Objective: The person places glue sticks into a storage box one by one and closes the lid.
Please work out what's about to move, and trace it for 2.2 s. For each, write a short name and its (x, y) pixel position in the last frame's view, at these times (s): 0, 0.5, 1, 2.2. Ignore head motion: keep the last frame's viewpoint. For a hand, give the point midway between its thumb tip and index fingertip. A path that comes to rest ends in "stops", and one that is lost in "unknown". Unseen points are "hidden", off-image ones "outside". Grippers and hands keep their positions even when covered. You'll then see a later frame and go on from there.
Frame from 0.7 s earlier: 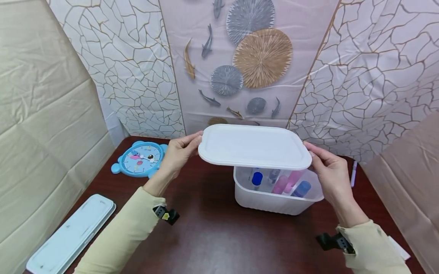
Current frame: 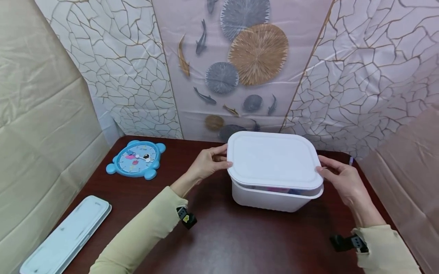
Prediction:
white plastic lid: (274, 161) (278, 168) (277, 170) (247, 163)
white storage box: (276, 189) (276, 189) (276, 188) (247, 182)
left hand: (235, 154) (240, 160) (239, 162) (213, 156)
right hand: (320, 161) (323, 169) (320, 172) (293, 164)

